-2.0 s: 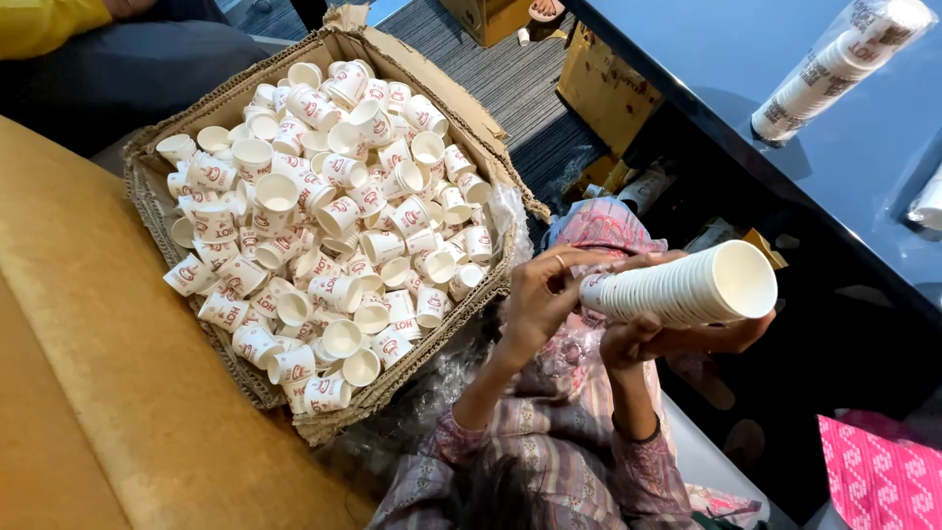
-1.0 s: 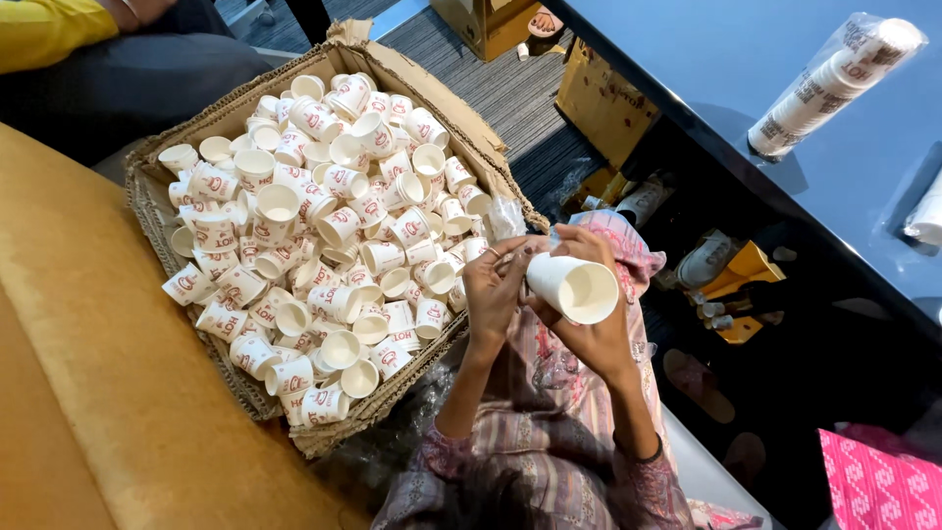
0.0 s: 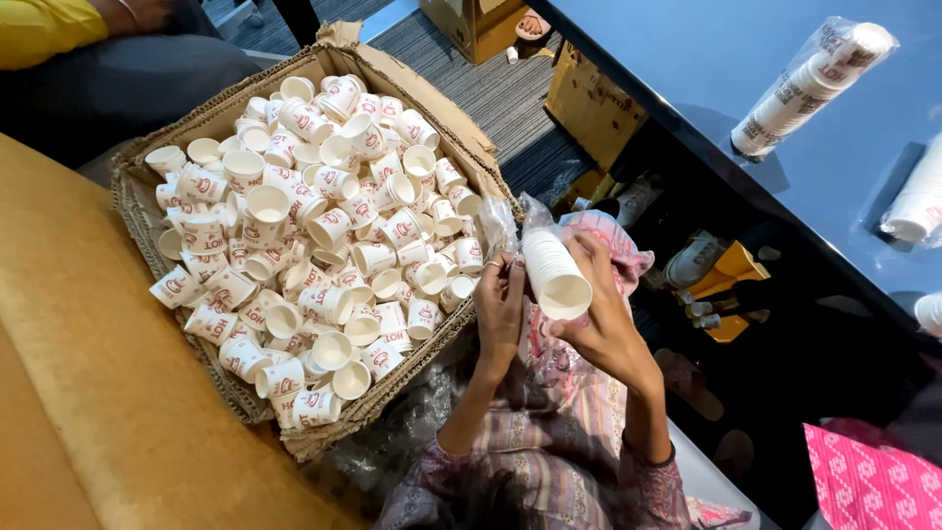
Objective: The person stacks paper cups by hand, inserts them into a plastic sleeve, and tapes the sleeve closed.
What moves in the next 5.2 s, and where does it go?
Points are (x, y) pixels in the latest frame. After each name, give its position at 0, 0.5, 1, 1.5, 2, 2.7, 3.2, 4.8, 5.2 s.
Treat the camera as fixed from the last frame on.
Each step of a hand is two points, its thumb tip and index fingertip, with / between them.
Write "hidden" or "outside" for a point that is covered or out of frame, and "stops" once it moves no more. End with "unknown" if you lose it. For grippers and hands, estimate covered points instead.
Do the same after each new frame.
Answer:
tall stack of paper cups: (556, 271) (549, 261) (559, 235) (547, 246) (551, 237) (515, 244) (474, 241) (873, 192) (856, 204)
clear plastic sleeve: (536, 221) (521, 234) (556, 227) (548, 246) (551, 240) (514, 250) (474, 241) (867, 193) (852, 205)
left hand: (519, 264)/(524, 266) (528, 274)/(524, 274) (547, 292)/(543, 285) (573, 326)/(569, 320) (533, 300)/(537, 278) (513, 281)/(513, 253) (489, 286)/(491, 254) (343, 314)/(336, 307) (348, 320)/(328, 306)
right hand: (539, 331)/(565, 239) (549, 298)/(575, 250) (555, 271)/(606, 252) (594, 268)/(609, 252) (592, 278)/(589, 263) (538, 318)/(531, 296) (526, 315)/(512, 283) (834, 220)/(902, 238) (500, 348)/(486, 327)

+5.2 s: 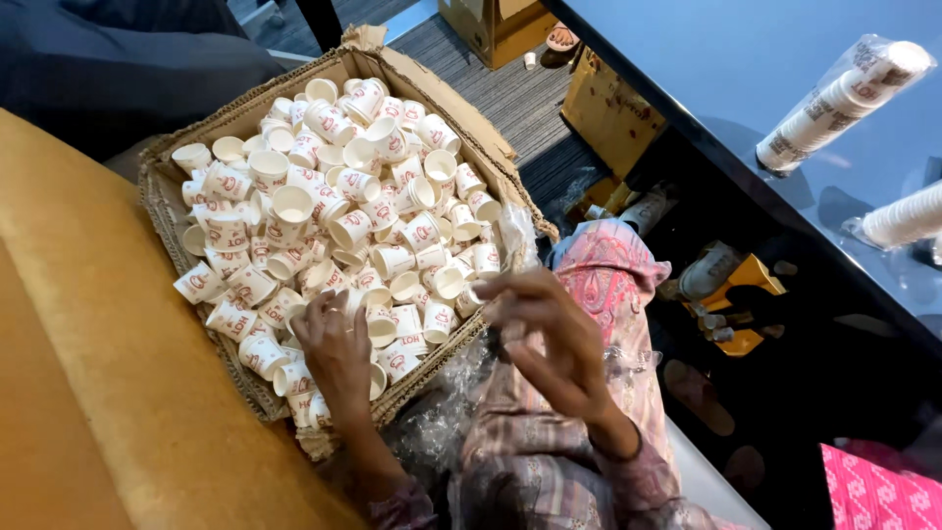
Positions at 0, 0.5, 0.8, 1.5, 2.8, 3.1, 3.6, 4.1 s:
short stack of paper cups: hidden (344, 298) (341, 293) (357, 289) (401, 309) (406, 310) (412, 313) (400, 309)
left hand: (362, 310)/(343, 295) (368, 304)/(332, 281) (369, 300)/(338, 277) (370, 297)/(350, 274) (420, 314)/(394, 275) (425, 312)/(399, 274) (425, 312)/(402, 272) (412, 306)/(391, 275)

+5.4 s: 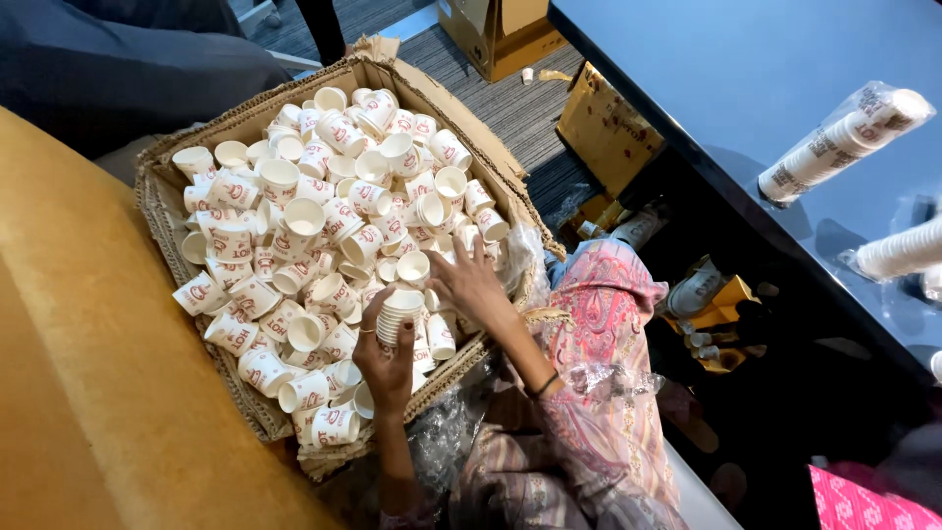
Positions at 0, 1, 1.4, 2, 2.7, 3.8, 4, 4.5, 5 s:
short stack of paper cups: (397, 317) (427, 315) (427, 316) (430, 317) (428, 319) (397, 316) (402, 316) (436, 320) (415, 313)
left hand: (408, 319)/(388, 289) (441, 323)/(419, 279) (443, 324)/(420, 281) (446, 326)/(424, 282) (443, 326)/(422, 283) (407, 319)/(375, 285) (415, 318)/(383, 284) (447, 330)/(415, 281) (425, 318)/(397, 278)
right hand: (429, 278)/(434, 245) (503, 266)/(496, 296) (524, 271)/(513, 293) (548, 265)/(544, 263) (546, 266)/(542, 277) (412, 260)/(407, 229) (437, 278)/(435, 250) (453, 303)/(445, 268) (449, 309)/(458, 299)

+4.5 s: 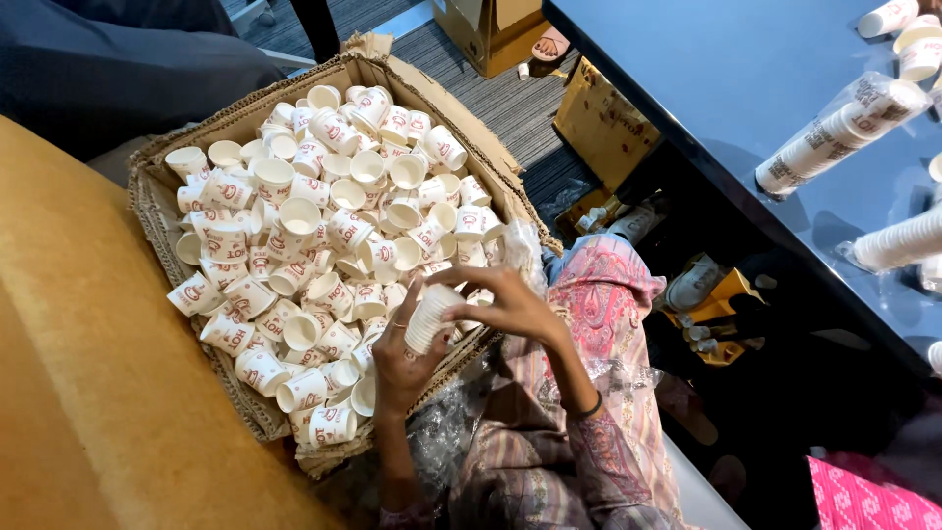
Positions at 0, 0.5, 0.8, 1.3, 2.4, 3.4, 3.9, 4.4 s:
short stack of paper cups: (431, 318) (411, 311) (414, 311) (413, 317) (428, 327) (414, 314) (422, 317) (424, 327)
white paper cup with red print: hidden hidden (458, 247) (417, 290) hidden hidden hidden hidden
white paper cup with red print: hidden hidden hidden hidden hidden hidden (471, 258) (429, 303)
left hand: (442, 328)/(410, 280) (420, 316)/(392, 276) (425, 316)/(389, 275) (424, 322)/(397, 280) (445, 333)/(394, 278) (425, 325)/(393, 282) (431, 330)/(394, 278) (442, 339)/(408, 281)
right hand: (448, 301)/(439, 266) (445, 307)/(454, 297) (470, 250)/(463, 252) (434, 303)/(422, 292) (447, 279)/(431, 264) (461, 322)/(459, 286) (480, 259)/(479, 245) (443, 313)/(442, 303)

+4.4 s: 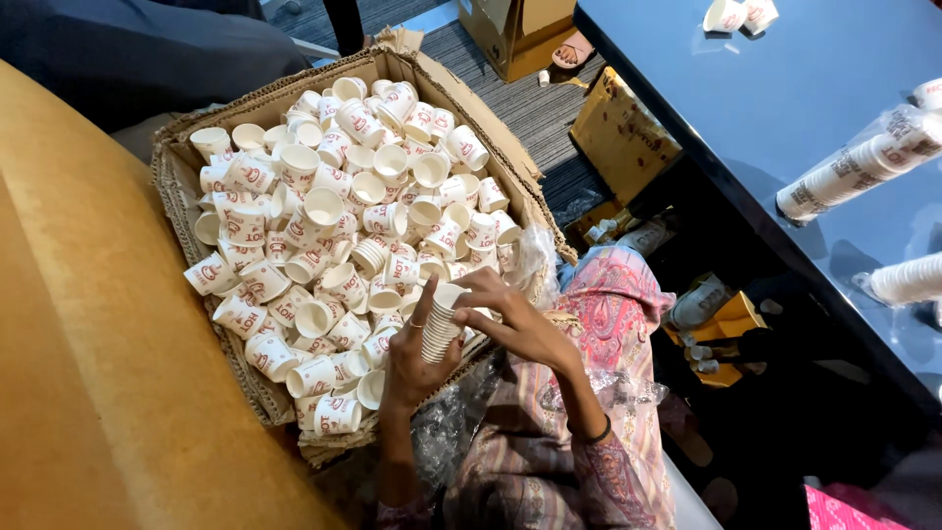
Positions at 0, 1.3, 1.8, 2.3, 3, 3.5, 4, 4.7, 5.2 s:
short stack of paper cups: (442, 322) (427, 313) (436, 314) (425, 316) (419, 309) (458, 304) (455, 319) (417, 291) (454, 277)
white paper cup with red print: hidden hidden (466, 257) (428, 264) (416, 262) (465, 276) hidden hidden hidden
left hand: (457, 336)/(429, 276) (442, 324)/(405, 277) (449, 327)/(410, 277) (439, 326)/(402, 284) (437, 321)/(396, 281) (470, 334)/(452, 298) (468, 335)/(460, 290) (430, 306)/(385, 259) (430, 300)/(403, 264)
right hand: (463, 310)/(460, 300) (447, 297)/(453, 264) (471, 283)/(473, 254) (461, 287)/(452, 252) (445, 290)/(454, 259) (443, 293)/(455, 243) (473, 265)/(480, 236) (518, 250)/(480, 223) (448, 320)/(449, 255)

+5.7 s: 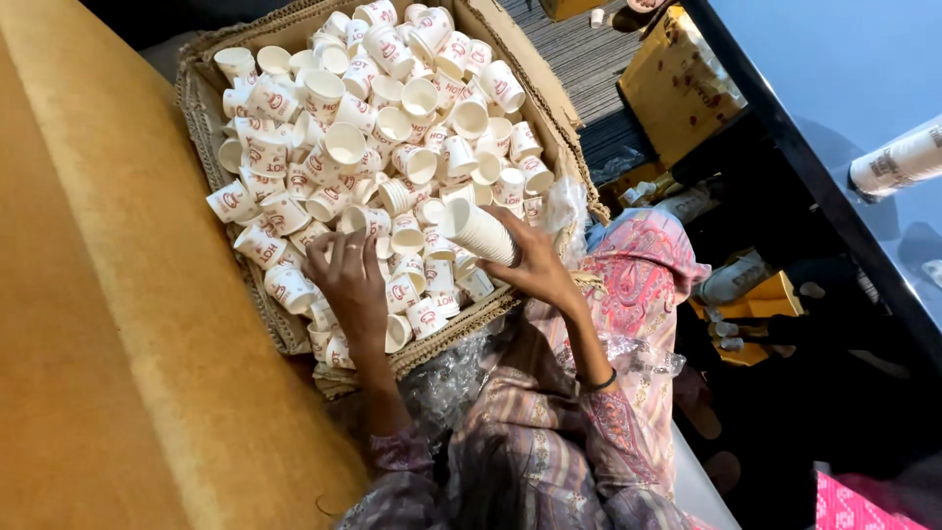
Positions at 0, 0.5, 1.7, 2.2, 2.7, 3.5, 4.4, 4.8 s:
short stack of paper cups: (478, 231) (492, 236) (496, 233) (495, 233) (493, 237) (490, 250) (494, 241) (492, 242)
white paper cup with red print: hidden hidden hidden hidden (408, 245) (449, 233) hidden hidden
left hand: (372, 246)/(367, 239) (458, 249)/(458, 228) (460, 297)/(434, 243) (404, 309)/(391, 288) (414, 270)/(394, 242) (444, 252)/(441, 245) (399, 267)/(384, 220) (378, 254)/(362, 225)
right hand: (480, 265)/(480, 209) (494, 267)/(491, 213) (504, 266)/(499, 207) (505, 267)/(499, 209) (504, 269)/(496, 210) (507, 278)/(489, 225) (501, 272)/(493, 216) (500, 273)/(492, 218)

